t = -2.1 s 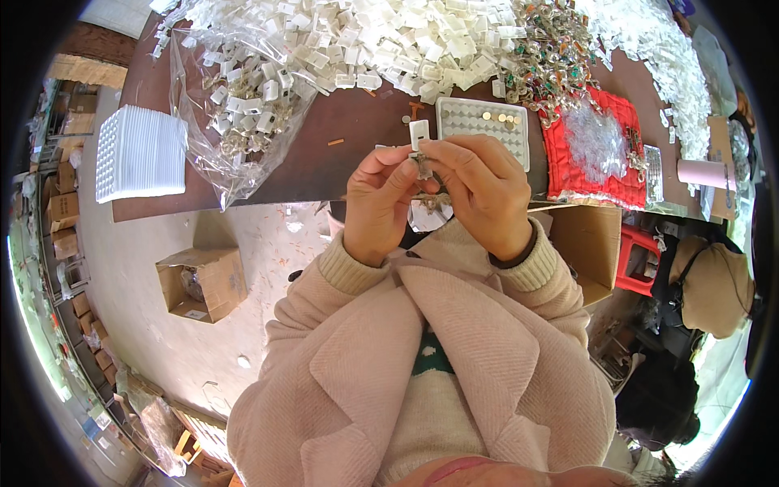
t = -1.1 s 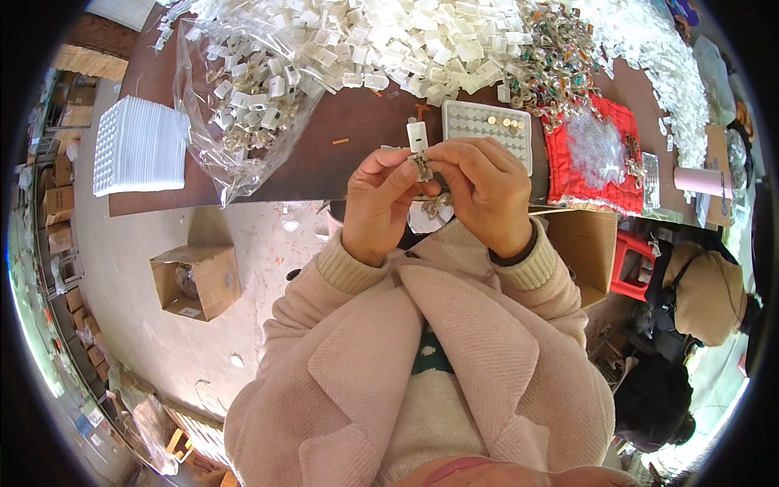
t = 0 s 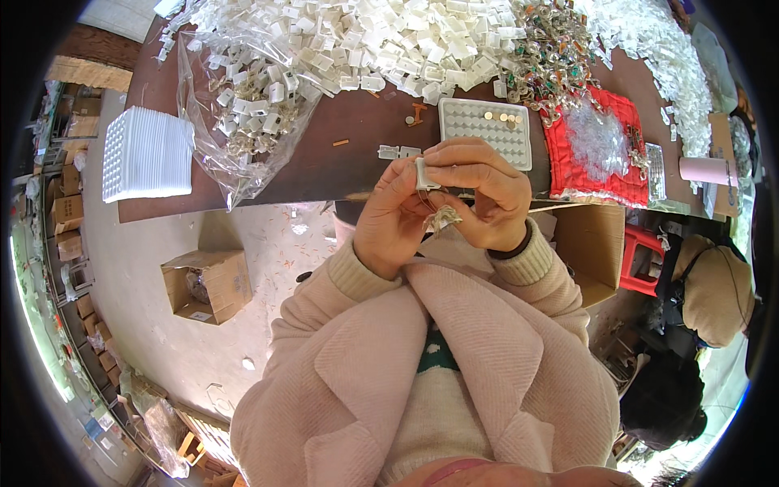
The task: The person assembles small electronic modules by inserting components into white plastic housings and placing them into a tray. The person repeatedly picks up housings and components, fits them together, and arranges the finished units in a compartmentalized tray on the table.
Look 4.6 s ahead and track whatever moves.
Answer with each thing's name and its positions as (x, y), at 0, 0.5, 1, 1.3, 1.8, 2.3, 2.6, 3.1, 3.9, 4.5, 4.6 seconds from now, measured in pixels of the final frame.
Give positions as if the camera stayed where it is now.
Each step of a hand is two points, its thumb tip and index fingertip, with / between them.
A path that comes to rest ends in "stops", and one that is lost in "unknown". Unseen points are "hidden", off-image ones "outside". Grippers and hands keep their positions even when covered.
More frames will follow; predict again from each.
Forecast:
white plastic battery housing with attached LED string: (424, 174) (410, 171) (457, 188) (466, 190) (465, 195) (459, 192) (457, 200) (359, 214) (272, 274) (261, 298) (261, 302)
left hand: (396, 165)/(418, 157) (396, 171)/(414, 165) (439, 179)/(448, 175) (450, 186)/(459, 175) (447, 192)/(454, 175) (443, 190)/(447, 175) (444, 197)/(444, 181) (333, 204)/(355, 199) (245, 276)/(268, 270) (243, 293)/(257, 297) (246, 298)/(260, 303)
right hand: (436, 190)/(432, 174) (442, 200)/(429, 173) (567, 176)/(573, 167) (550, 180)/(550, 174) (482, 190)/(485, 181) (477, 193)/(480, 181) (474, 199)/(474, 191) (461, 208)/(460, 181) (439, 212)/(434, 188) (433, 211)/(428, 190) (432, 210)/(427, 189)

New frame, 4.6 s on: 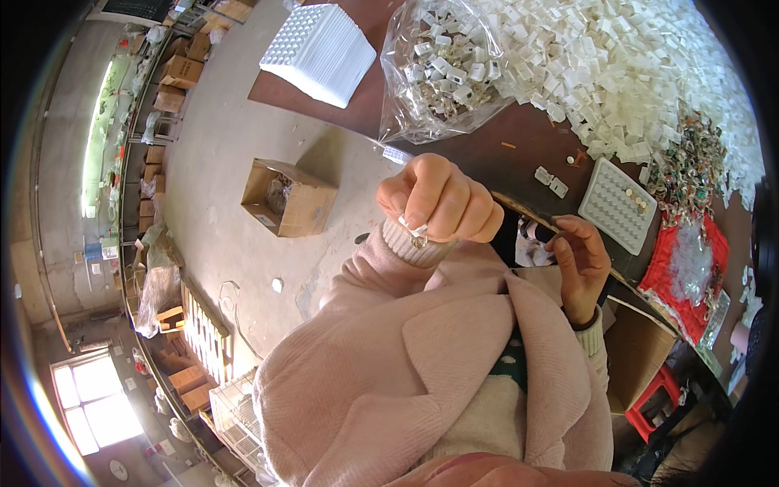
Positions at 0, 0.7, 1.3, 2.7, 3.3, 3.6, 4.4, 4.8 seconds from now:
white plastic battery housing with attached LED string: (414, 226) (409, 236) (503, 207) (516, 193) (553, 190) (536, 195) stops
white hinged plastic housing: (550, 181) (550, 181) (551, 181) (539, 196) (576, 183) (566, 193) (559, 181) (561, 182)
coiled LED string with small circuit board: hidden hidden hidden (690, 172) (630, 219) (591, 226) (592, 214) (583, 213)
left hand: (403, 215)/(410, 227) (386, 219)/(389, 232) (514, 166)/(523, 172) (532, 198)/(531, 193) (571, 193)/(571, 185) (564, 215)/(561, 191) (554, 199)/(552, 181) (552, 202)/(551, 179)
right hand: (555, 242)/(560, 223) (552, 239)/(556, 219) (558, 200)/(565, 181) (687, 167)/(693, 161) (648, 233)/(645, 201) (595, 232)/(613, 200) (590, 220)/(601, 206) (580, 213)/(587, 203)

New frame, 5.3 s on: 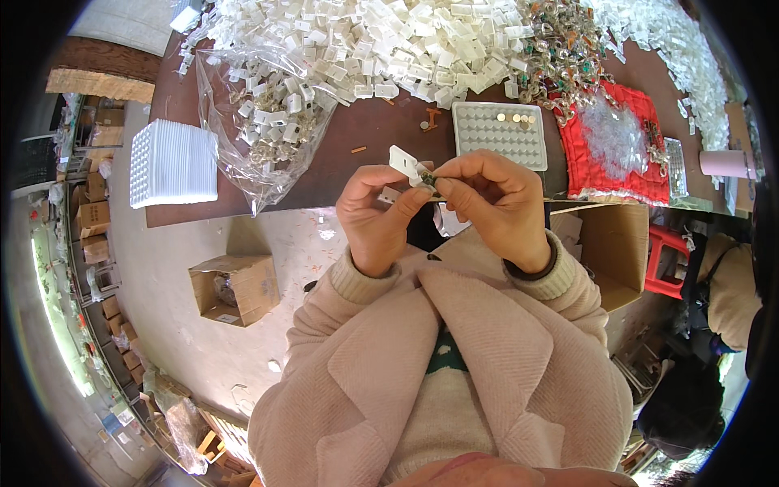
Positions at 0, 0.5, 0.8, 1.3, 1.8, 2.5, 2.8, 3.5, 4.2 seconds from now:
white hinged plastic housing: (410, 168) (406, 167) (406, 163) (401, 158) (414, 152) (401, 156) stops
coiled LED string with small circuit board: (443, 183) (441, 187) (441, 189) (456, 201) (423, 177) (456, 204) stops
left hand: (422, 195)/(402, 172) (420, 196)/(398, 175) (417, 191)/(397, 173) (402, 184)/(391, 169) (406, 180)/(406, 164) (407, 179)/(393, 165) (405, 181)/(387, 165) (405, 188)/(389, 173) (405, 189)/(389, 172)
right hand: (443, 188)/(437, 175) (440, 192)/(431, 178) (435, 197)/(428, 176) (429, 201)/(421, 178) (445, 192)/(431, 169) (429, 197)/(421, 171) (428, 196)/(424, 165) (424, 199)/(420, 167) (423, 204)/(415, 181)

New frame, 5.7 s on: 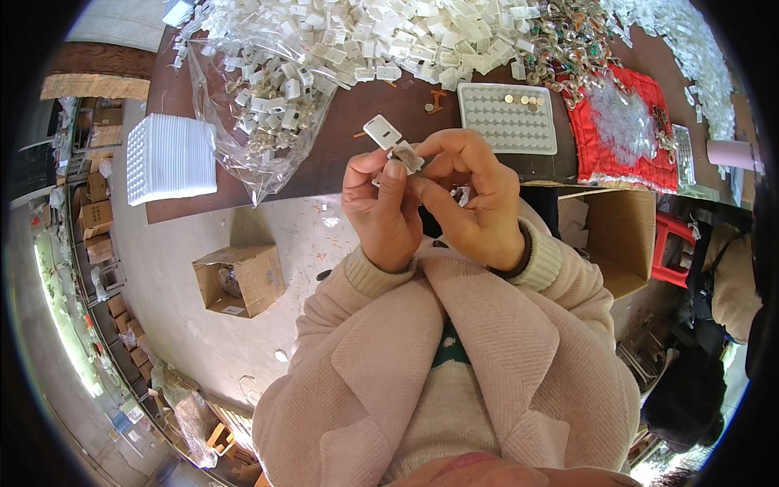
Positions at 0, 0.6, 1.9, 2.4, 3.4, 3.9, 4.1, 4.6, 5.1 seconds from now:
white hinged plastic housing: (393, 142) (405, 145) (431, 138) (408, 139) (394, 142) (415, 140) (436, 139) (452, 161) (438, 165)
coiled LED string with small circuit board: (456, 194) (421, 175) (438, 187) (423, 188) (412, 195) (429, 200) (441, 201) (450, 215) (453, 211)
left hand: (389, 165)/(381, 156) (405, 167)/(397, 155) (423, 162)/(420, 149) (402, 155)/(399, 147) (387, 160)/(386, 150) (403, 158)/(406, 149) (423, 156)/(425, 147) (428, 167)/(438, 161) (419, 156)/(435, 153)
right hand: (425, 180)/(421, 151) (436, 181)/(424, 159) (458, 164)/(443, 147) (437, 158)/(419, 135) (418, 140)/(412, 133) (435, 169)/(428, 150) (448, 174)/(441, 151) (456, 151)/(454, 140) (455, 176)/(444, 162)

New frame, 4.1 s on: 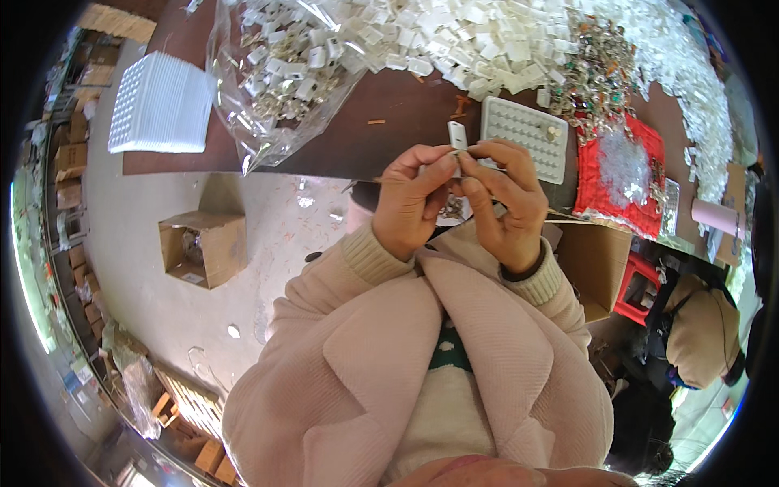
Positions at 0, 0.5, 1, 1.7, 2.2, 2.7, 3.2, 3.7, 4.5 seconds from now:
white hinged plastic housing: (459, 146) (469, 170) (457, 172) (468, 181) (475, 182) (489, 191) (486, 189) (484, 195) (465, 188)
coiled LED string with small circuit board: (450, 208) (456, 223) (462, 221) (469, 223) (475, 224) (484, 231) (480, 225) (480, 219) (451, 216)
left hand: (440, 159)/(443, 151) (446, 171)/(454, 168) (438, 159)/(452, 159) (455, 168)/(467, 170) (463, 171)/(474, 169) (474, 183)/(479, 171) (471, 188)/(472, 173) (469, 192)/(469, 178) (463, 176)/(463, 172)
right hand: (464, 183)/(465, 159) (475, 161)/(475, 151) (472, 187)/(470, 173) (588, 193)/(594, 182) (595, 185)/(596, 177) (544, 188)/(544, 179) (501, 189)/(505, 179) (500, 195)/(504, 188) (583, 102)/(582, 96)

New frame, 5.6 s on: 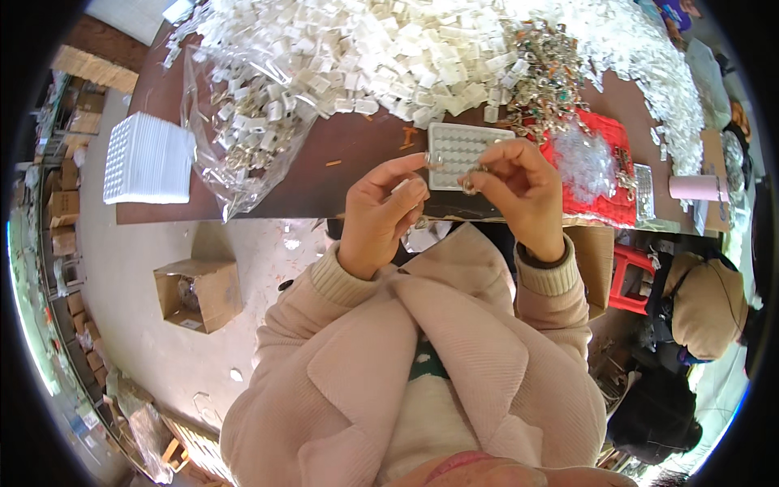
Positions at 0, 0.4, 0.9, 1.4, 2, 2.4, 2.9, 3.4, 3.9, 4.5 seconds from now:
white hinged plastic housing: (402, 190) hidden hidden hidden (377, 163) (392, 197) (383, 204) (378, 206) hidden hidden
coiled LED string with small circuit board: (417, 224) (410, 229) hidden hidden (391, 195) (410, 225) hidden hidden hidden hidden
coiled LED string with small circuit board: (470, 179) (425, 191) (426, 196) (473, 186) (474, 185) (461, 193) (454, 205) (450, 210) (444, 207) (440, 203)
white hinged plastic housing: hidden hidden hidden hidden (408, 141) (418, 175) (404, 182) (399, 182) (393, 176) (385, 176)
left hand: (414, 183)/(425, 172) (412, 196)/(416, 189) (416, 196)/(419, 193) (418, 120)/(407, 111) (399, 158)/(396, 142) (414, 204)/(404, 176) (409, 209)/(393, 189) (405, 210)/(388, 192) (398, 197)/(383, 190) (389, 197)/(371, 191)
right hand: (475, 180)/(483, 160) (438, 206)/(433, 182) (445, 209)/(439, 184) (474, 192)/(478, 178) (456, 187)/(460, 175) (439, 193)/(440, 181) (437, 202)/(434, 189) (428, 212)/(423, 192) (420, 208)/(421, 188) (419, 206)/(429, 190)

